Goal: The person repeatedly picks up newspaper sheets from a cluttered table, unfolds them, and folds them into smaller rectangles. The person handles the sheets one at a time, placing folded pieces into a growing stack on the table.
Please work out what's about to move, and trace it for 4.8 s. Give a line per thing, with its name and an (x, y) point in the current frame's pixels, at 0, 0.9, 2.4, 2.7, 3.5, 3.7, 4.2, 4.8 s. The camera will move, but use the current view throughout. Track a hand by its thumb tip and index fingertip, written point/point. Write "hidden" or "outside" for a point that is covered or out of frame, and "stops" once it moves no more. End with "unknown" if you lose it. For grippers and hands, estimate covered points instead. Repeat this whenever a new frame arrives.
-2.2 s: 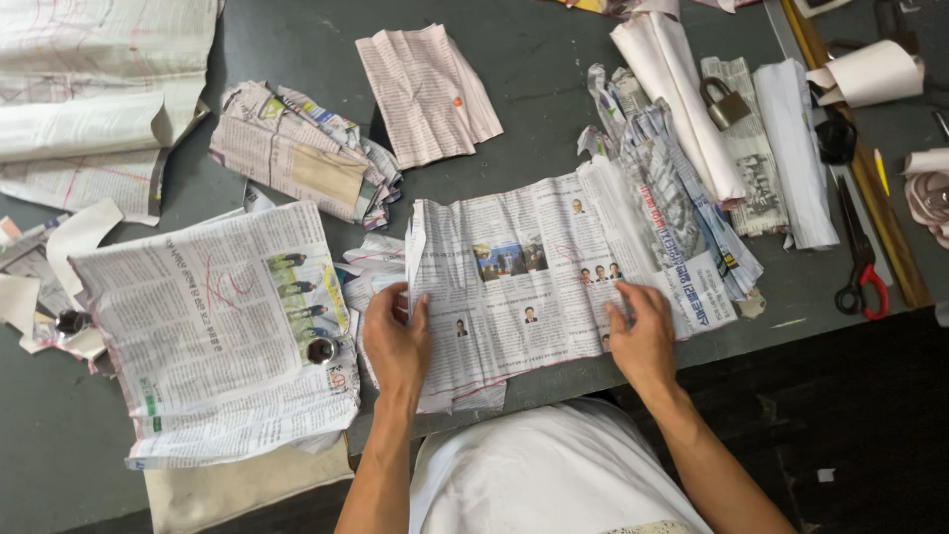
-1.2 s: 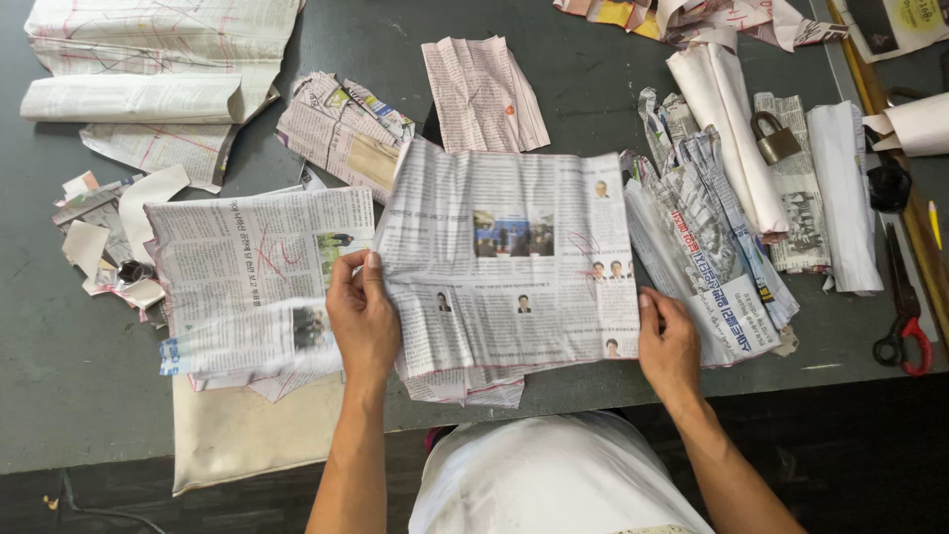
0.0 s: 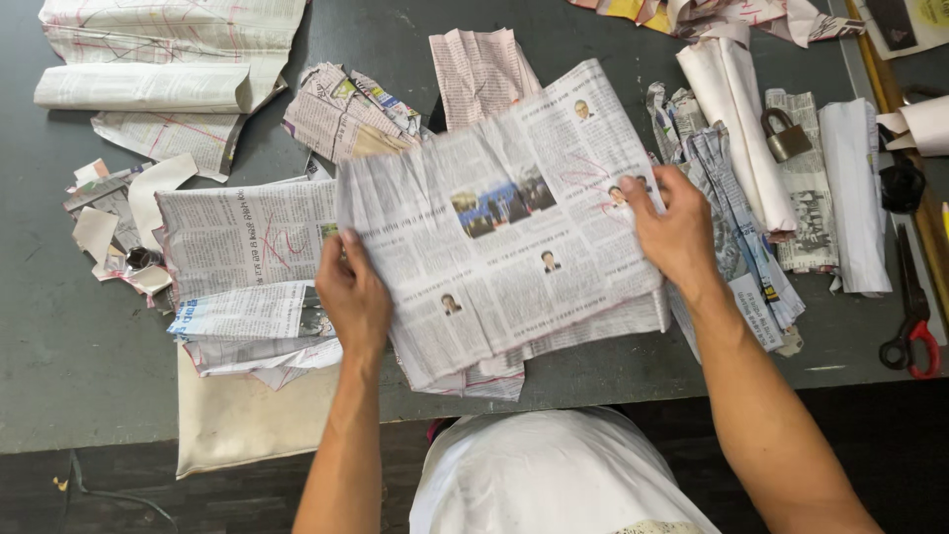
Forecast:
newspaper sheet with small portraits and blue group photo: (501, 225) (229, 133) (264, 255) (281, 279) (250, 285) (241, 290) (251, 294) (268, 260)
small shiny metal socket weight: hidden hidden hidden hidden (328, 317) (333, 276) stops
left hand: (350, 233)/(370, 253) (39, 267)/(73, 254) (210, 325)/(230, 306) (238, 379)/(237, 380) (253, 364)/(193, 378) (258, 364)/(192, 374) (264, 370)/(194, 385) (307, 317)/(275, 297)
right hand: (630, 186)/(637, 185) outside/(546, 8) (311, 369)/(283, 359) (354, 314)/(334, 294) (285, 347)/(273, 319) (282, 282)/(259, 259) (292, 235)/(278, 183) (573, 214)/(577, 197)

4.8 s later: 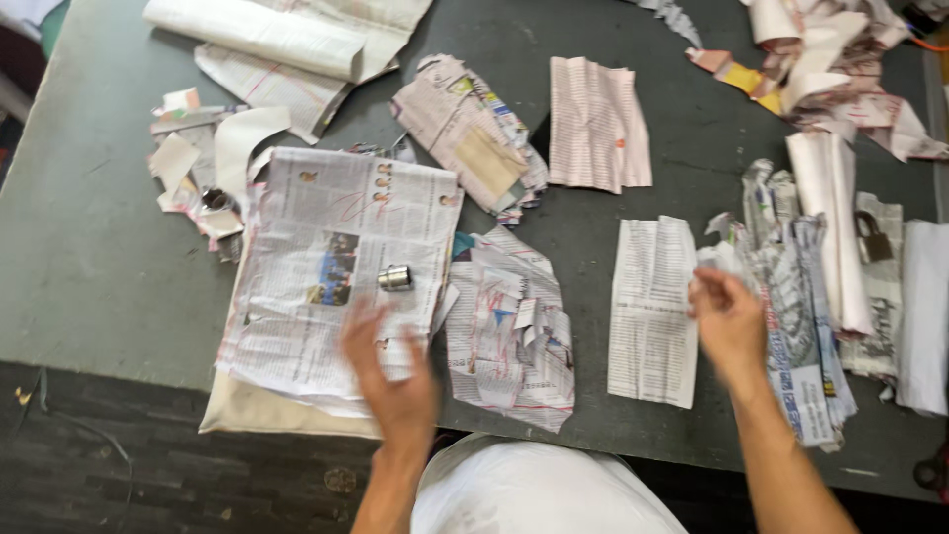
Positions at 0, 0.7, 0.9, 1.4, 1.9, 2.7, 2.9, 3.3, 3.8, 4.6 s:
small shiny metal socket weight: (394, 277) (394, 277) (394, 277) (394, 277) (394, 281) (393, 288) (399, 278) (423, 243) (375, 324) (375, 324)
newspaper sheet with blue-bordered photo and red letters: (654, 309) (646, 306) (616, 313) (615, 316) (557, 308) (248, 251) (295, 278) (347, 270) (360, 275) (360, 275)
left hand: (413, 338)/(388, 312) (595, 317)/(596, 309) (550, 320)/(552, 310) (502, 335)/(516, 329) (419, 328)/(419, 314) (262, 386)/(259, 393) (274, 391)/(264, 401) (291, 377)/(257, 383) (284, 412)/(238, 403) (726, 343)/(712, 315)
right hand: (687, 281)/(693, 265) (669, 329)/(692, 296) (692, 333)/(721, 302) (756, 308)/(747, 290) (703, 288)/(708, 284) (386, 319)/(368, 281) (381, 313)/(357, 291) (392, 269)/(393, 242) (413, 334)/(401, 302) (763, 393)/(774, 377)

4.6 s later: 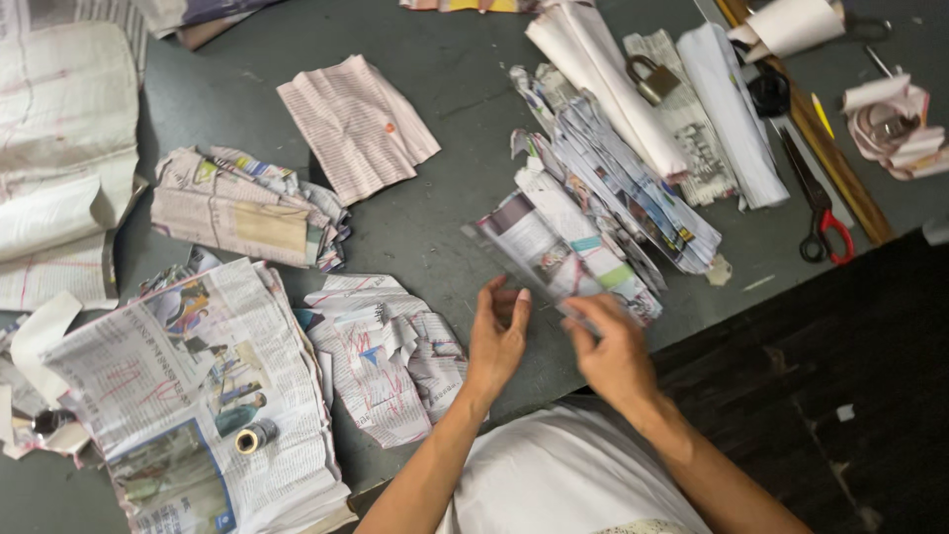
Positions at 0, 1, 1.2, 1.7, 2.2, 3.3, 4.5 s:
newspaper sheet with dark purple banner: (556, 260) (526, 261) (525, 272) (516, 271) stops
small curved newspaper piece with red markings: hidden (525, 282) (569, 248) (521, 305) (512, 300) (360, 407) (378, 364)
left hand: (524, 295)/(506, 274) (533, 315)/(478, 264) (496, 307)/(468, 271) (535, 302)/(524, 277) (469, 332)/(479, 328) (351, 421)/(348, 414) (355, 395)/(322, 369)
right hand: (571, 324)/(574, 304) (537, 276)/(524, 268) (584, 236)/(573, 233) (536, 298)/(535, 284) (540, 274)/(529, 276) (395, 390)/(384, 362) (564, 293)/(561, 282)

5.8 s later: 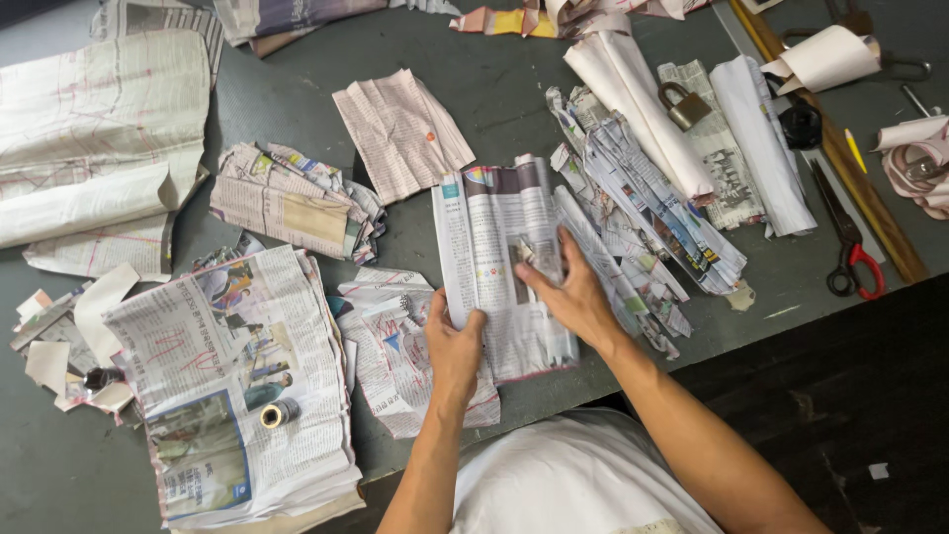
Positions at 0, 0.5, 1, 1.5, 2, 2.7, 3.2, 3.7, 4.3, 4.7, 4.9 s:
newspaper sheet with dark purple banner: (507, 270) (508, 267) (520, 261) (549, 235) (629, 225) (618, 248) (596, 268) (616, 270) stops
newspaper sheet with teal banner: (449, 245) (410, 247) (426, 252) (417, 267) (457, 272) (460, 299) (455, 299) (459, 324) stops
long narrow newspaper strip with red markings: (525, 252) (561, 241) (589, 210) (645, 177) (701, 160) (675, 196) (786, 190) (564, 256) (533, 284) (511, 293) (485, 298)
newspaper sheet with yellow advert and portraits: hidden hidden hidden hidden (464, 208) (455, 242) (435, 357) stops
left hand: (480, 313)/(467, 286) (435, 288)/(421, 293) (437, 296)/(411, 284) (408, 293)/(410, 291) (388, 302)/(391, 294) (597, 305)/(586, 258) (586, 334)/(581, 277) (573, 283)/(556, 258) (480, 330)/(474, 299) (456, 324)/(450, 321) (471, 313)/(466, 312)
right hand: (524, 276)/(561, 231) (551, 256)/(546, 228) (586, 214)/(581, 193) (634, 174)/(644, 160) (683, 165)/(678, 161) (658, 196)/(651, 190) (760, 185)/(752, 178) (571, 249)/(547, 231) (598, 237)/(599, 227) (594, 250)/(591, 214) (527, 310)/(522, 243)

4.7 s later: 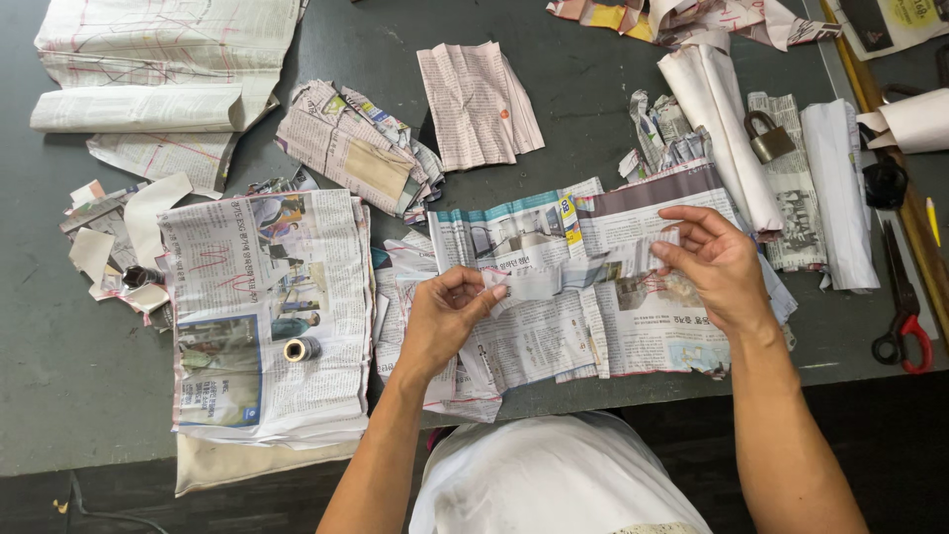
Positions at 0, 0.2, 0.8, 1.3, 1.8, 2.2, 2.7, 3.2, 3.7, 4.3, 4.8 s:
long narrow newspaper strip with red markings: (564, 276) (541, 273) (529, 262) (530, 289) (514, 286) (510, 292) (520, 304) (541, 294) (552, 269) (395, 268) (396, 261)
newspaper sheet with yellow advert and portraits: (575, 237) (575, 237) (575, 237) (575, 237) (575, 237) (575, 237) (575, 237) (575, 237) (575, 237) (575, 237) (603, 257)
left hand: (504, 295)/(498, 291) (524, 285)/(518, 284) (425, 298)/(413, 283) (374, 315)/(364, 299) (346, 321)/(342, 311) (323, 338)/(329, 326) (318, 365)/(313, 361) (381, 393)/(372, 390) (406, 393)/(370, 375) (389, 280)/(400, 286) (440, 285)/(427, 271)
right hand: (655, 249)/(659, 213) (579, 294)/(590, 227) (631, 242)/(640, 186) (653, 223)/(656, 194) (667, 222)/(669, 197) (671, 214)/(672, 197) (688, 193)/(686, 179) (685, 146)/(684, 135) (628, 98)/(620, 94) (619, 164)/(608, 157) (588, 279)/(593, 277)

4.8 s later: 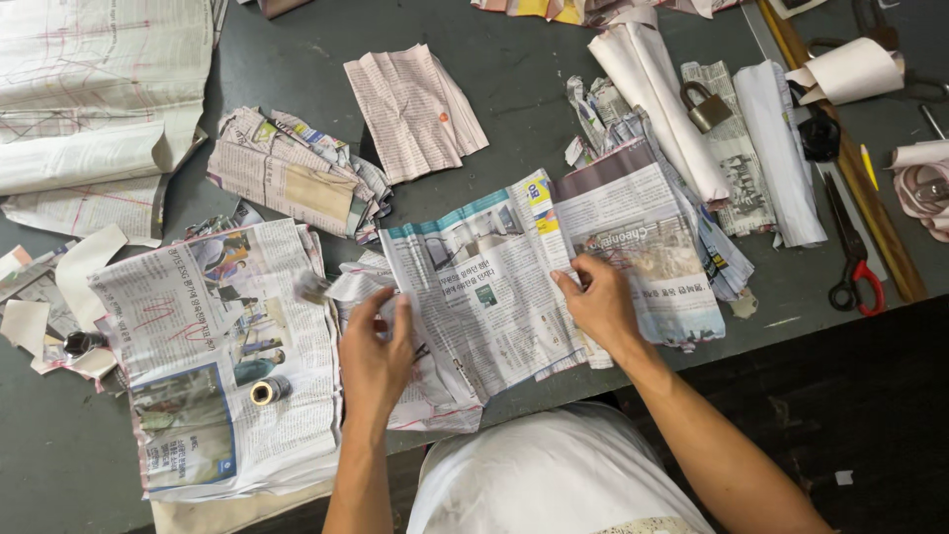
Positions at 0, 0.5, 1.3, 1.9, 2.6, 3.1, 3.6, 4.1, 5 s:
newspaper sheet with dark purple banner: (645, 249) (610, 245) (486, 266) (461, 287) (303, 255) (523, 288) (541, 308) (558, 327) (462, 250)
newspaper sheet with teal banner: (477, 292) (491, 280) (372, 257) (323, 296) (473, 231) (417, 252) (418, 258) (420, 264) (431, 272)
newspaper sheet with yellow advert and portraits: (564, 260) (678, 212) (610, 232) (610, 232) (594, 252) (553, 200) (606, 319) (504, 247) (518, 325)
left hand: (404, 305)/(390, 290) (421, 295)/(416, 291) (436, 321)/(433, 303) (409, 350)/(395, 327) (288, 353)/(272, 318) (487, 294)/(477, 277) (492, 308)/(479, 287) (483, 312)/(478, 292) (486, 332)/(493, 316)
right hand: (556, 279)/(561, 276) (653, 238)/(676, 211) (511, 317)/(508, 296) (551, 251)/(553, 235) (623, 222)/(626, 216) (640, 208)/(614, 194) (603, 180)/(592, 143) (581, 215)/(578, 185) (535, 261)/(512, 254)

